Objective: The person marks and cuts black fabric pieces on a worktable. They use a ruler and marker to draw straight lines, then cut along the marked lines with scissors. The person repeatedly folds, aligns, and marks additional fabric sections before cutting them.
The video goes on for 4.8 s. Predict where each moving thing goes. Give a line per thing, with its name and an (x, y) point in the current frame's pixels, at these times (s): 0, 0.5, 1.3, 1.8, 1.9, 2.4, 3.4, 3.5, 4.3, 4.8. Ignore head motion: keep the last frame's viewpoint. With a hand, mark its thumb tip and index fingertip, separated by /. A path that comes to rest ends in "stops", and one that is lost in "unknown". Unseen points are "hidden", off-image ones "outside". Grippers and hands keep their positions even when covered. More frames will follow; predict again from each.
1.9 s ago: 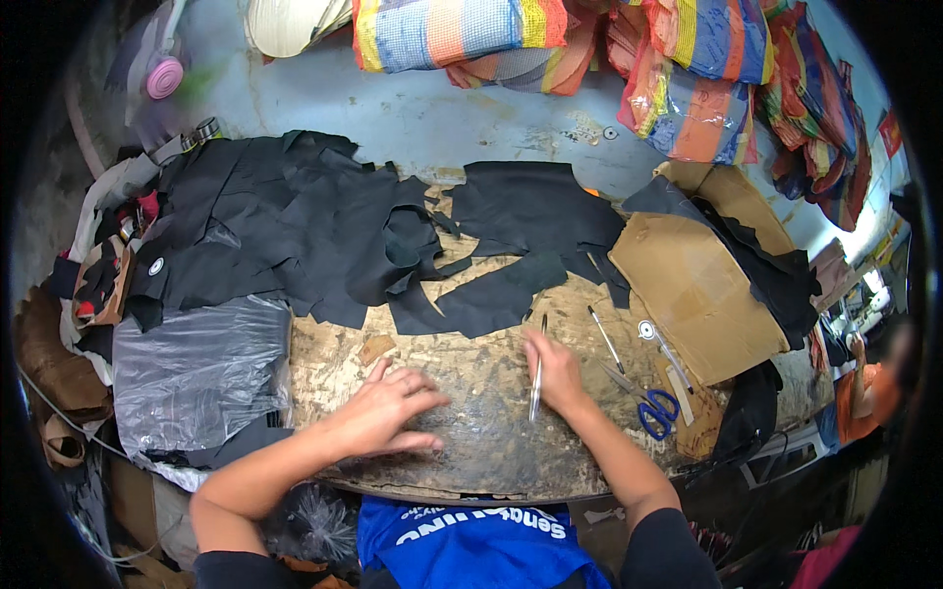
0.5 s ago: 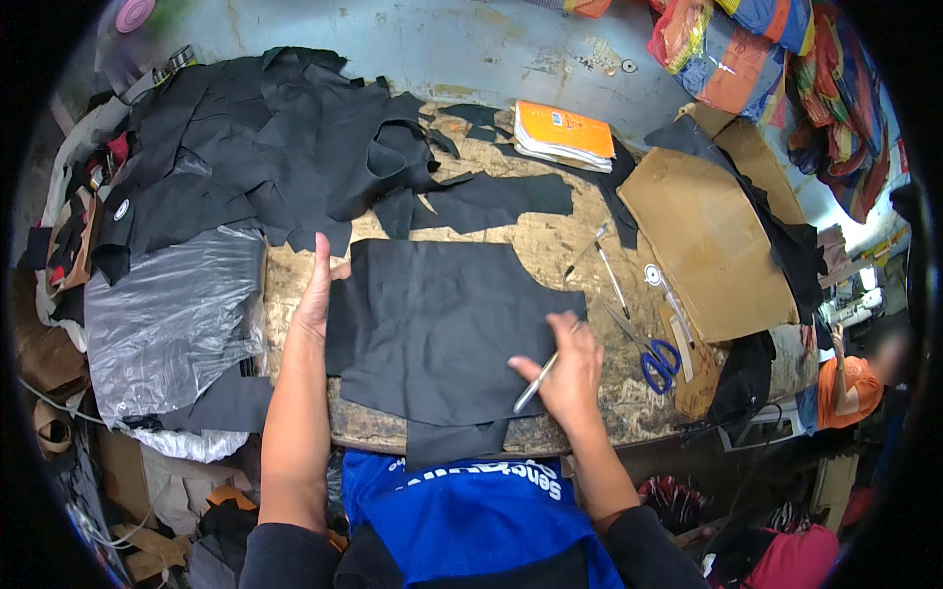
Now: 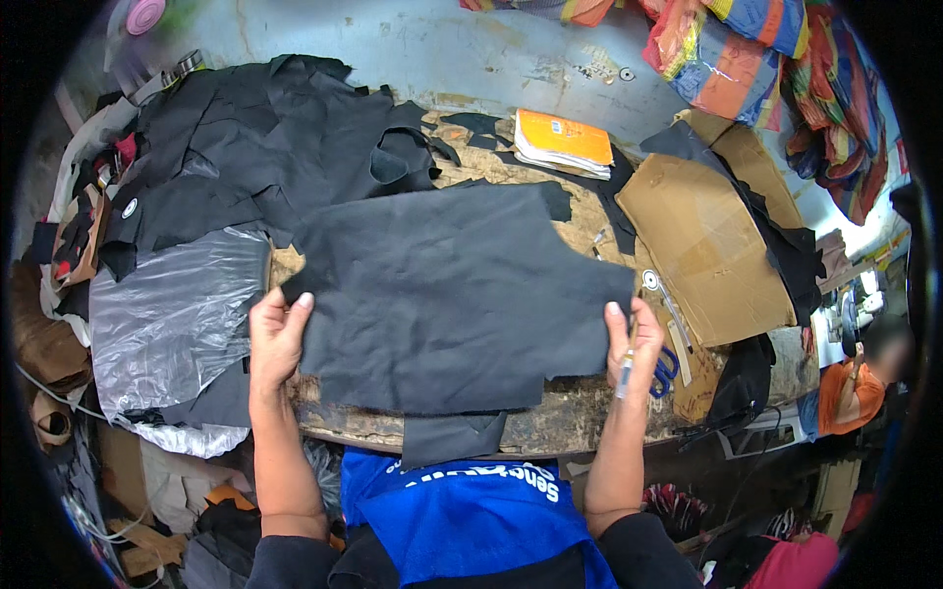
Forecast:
clear ballpoint pen: (628, 361) (673, 364) (739, 404) (792, 437) (805, 436) (639, 474) (239, 395) (226, 379) (205, 423) (426, 516)
large notched black fabric panel: (454, 297) (456, 300) (607, 361) (678, 366) (699, 368) (616, 336) (481, 304) stops
small black fabric scrap: (452, 437) (452, 437) (452, 437) (494, 395) (468, 271) (436, 174) stops
bunch of black fabric pieces: (177, 336) (177, 336) (177, 336) (177, 336) (177, 336) (177, 336) (172, 376) (173, 371) (182, 407) (279, 434)
clear plastic bag: (177, 321) (177, 321) (177, 321) (177, 321) (177, 321) (177, 321) (174, 301) (173, 298) (168, 319) (168, 319)
left hand: (312, 299)/(316, 283) (269, 292)/(275, 267) (439, 346)/(395, 318) (489, 323)/(478, 321) (462, 231)/(444, 226) (244, 342)/(231, 341) (146, 292)/(151, 281) (133, 292)/(148, 279) (171, 447)/(181, 412) (240, 386)/(280, 351)
right hand: (608, 305)/(609, 300) (649, 298)/(645, 291) (729, 352)/(720, 348) (803, 358)/(788, 357) (813, 357)/(797, 355) (796, 284)/(757, 232) (237, 395)/(204, 378) (223, 379)/(188, 359) (205, 472)/(171, 415) (406, 526)/(369, 529)

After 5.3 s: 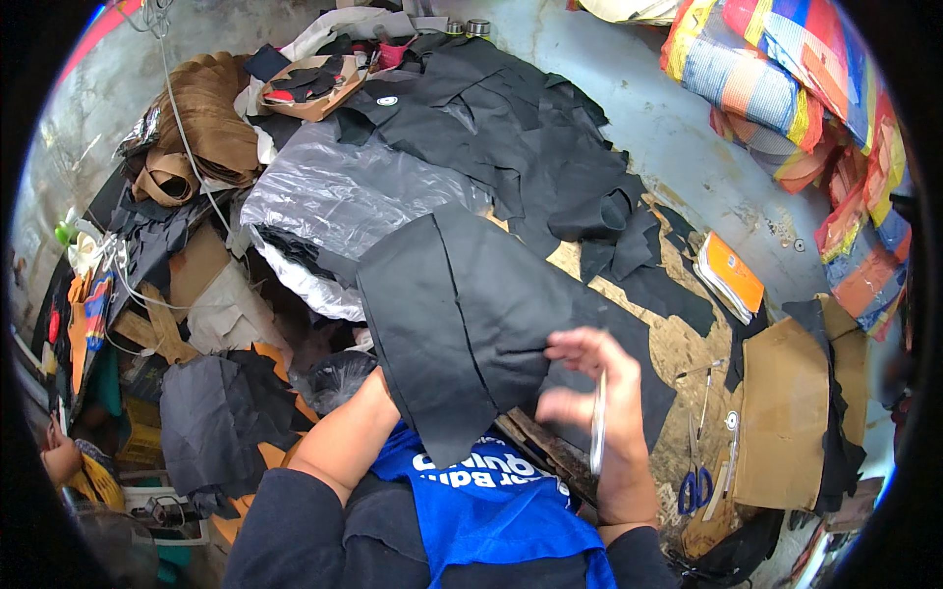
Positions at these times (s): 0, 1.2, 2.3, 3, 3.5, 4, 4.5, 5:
clear ballpoint pen: (598, 420) (694, 343) (655, 362) (589, 339) (792, 430) (709, 531) (693, 530) (691, 485)
bunch of black fabric pieces: (464, 324) (521, 337) (553, 348) (503, 288) (454, 150) stops
blue-handled scissors: (694, 479) (694, 479) (694, 479) (694, 479) (694, 479) (694, 479) (693, 466) (681, 415)
brown sole-shaped cardboard template: hidden (715, 517) (715, 517) (715, 517) (715, 517) (715, 517) (714, 497) (716, 459)
brown cardboard pattern pieces: hidden (718, 494) (718, 494) (718, 494) (718, 494) (718, 494) (719, 473) (710, 432)
left hand: (430, 285)/(479, 287) (428, 278)/(473, 282) (445, 306)/(470, 308) (475, 257)/(469, 236) (490, 294)/(465, 244) (490, 309)/(480, 261) (488, 308)/(480, 273) (483, 299)/(486, 277)
right hand: (534, 406)/(556, 339) (669, 303)/(671, 290) (653, 324)/(669, 306) (591, 319)/(607, 300) (796, 390)/(781, 383) (716, 513)/(726, 522) (677, 510)/(715, 515) (686, 463)/(719, 471)

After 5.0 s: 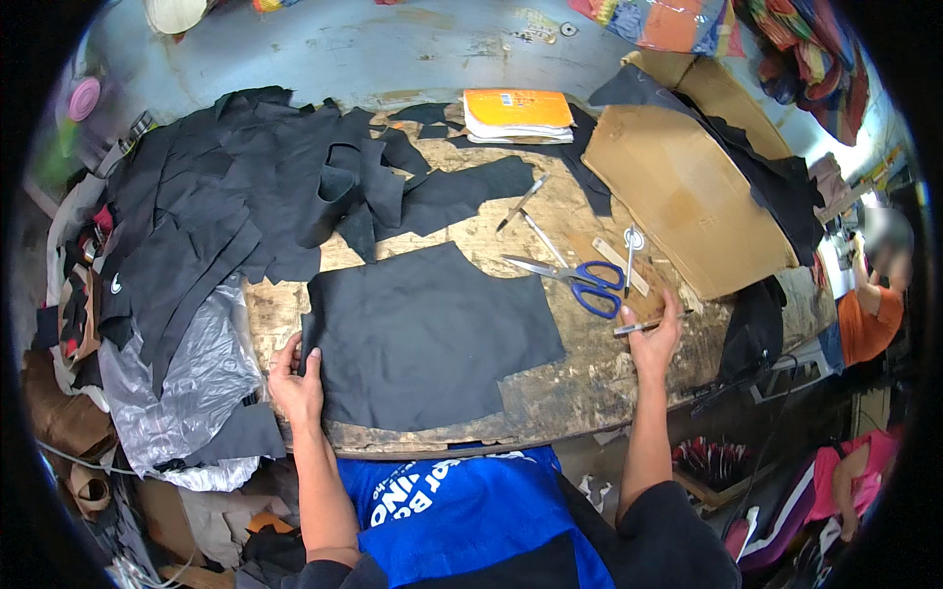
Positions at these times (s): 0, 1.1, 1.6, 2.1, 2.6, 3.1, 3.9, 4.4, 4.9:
clear ballpoint pen: (648, 324) (666, 302) (722, 294) (581, 288) (528, 288) (492, 259) (594, 277) (573, 293) (293, 276)
large notched black fabric panel: (424, 336) (424, 336) (424, 336) (386, 350) (388, 349) (341, 306) (324, 330) (326, 369) (392, 385)
blue-handled scissors: (578, 280) (609, 273) stops
brown sole-shaped cardboard template: (648, 294) (669, 290) (690, 287) (532, 328) (550, 316) stops
brown cardboard pattern pieces: (619, 277) (633, 305) stops
left hand: (314, 355)/(298, 335) (306, 351)/(287, 328) (302, 356)/(273, 327) (285, 382)/(274, 367) (288, 374)/(282, 365) (231, 366)/(223, 354) (169, 385)/(163, 367) (167, 434)/(187, 380) (253, 391)/(297, 329)
right hand: (624, 311)/(664, 289) (652, 305)/(677, 292) (724, 276)/(725, 276) (559, 277)/(567, 257) (506, 300)/(532, 266) (467, 253)/(478, 242) (528, 250)/(511, 202) (532, 217)/(516, 193) (281, 217)/(249, 153)

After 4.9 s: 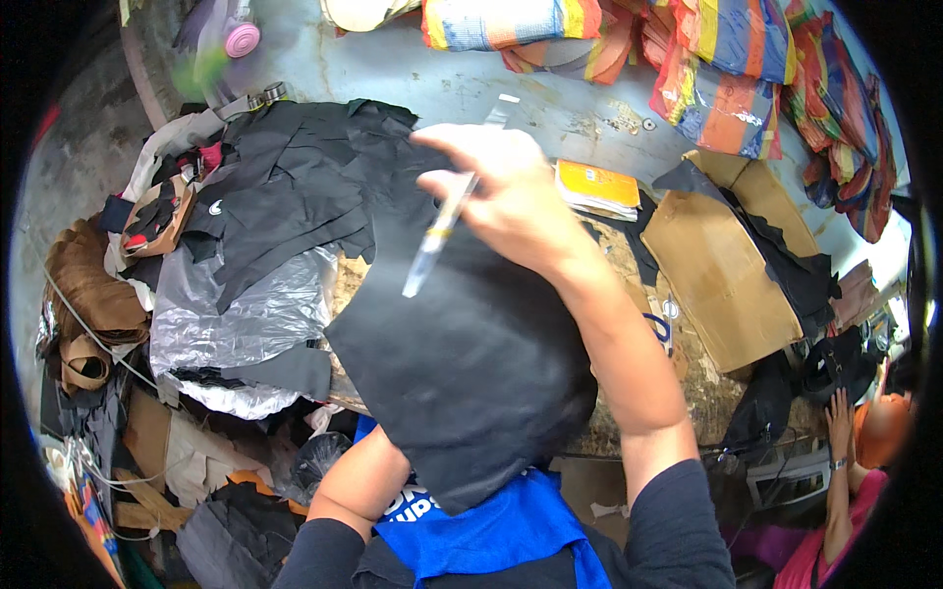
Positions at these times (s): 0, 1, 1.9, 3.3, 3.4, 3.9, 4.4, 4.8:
clear ballpoint pen: (442, 228) (667, 365) (574, 367) (577, 379) (577, 379) (613, 355) (685, 275) (695, 224)
large notched black fabric panel: (460, 353) (459, 307) (459, 359) (472, 369) (469, 371) (480, 321) (494, 252) (483, 210)
left hand: (339, 323)/(396, 290) (297, 295)/(331, 267) (527, 382)/(517, 344) (367, 342)/(357, 337) (366, 341)/(357, 337) (351, 303)/(354, 291) (319, 226)/(331, 213) (283, 193)/(291, 181)
right hand: (448, 189)/(444, 142) (623, 311)/(623, 297) (560, 350)/(574, 335) (572, 358)/(581, 357) (573, 358)/(580, 358) (612, 315)/(616, 319) (661, 214)/(663, 219) (663, 159)/(664, 164)

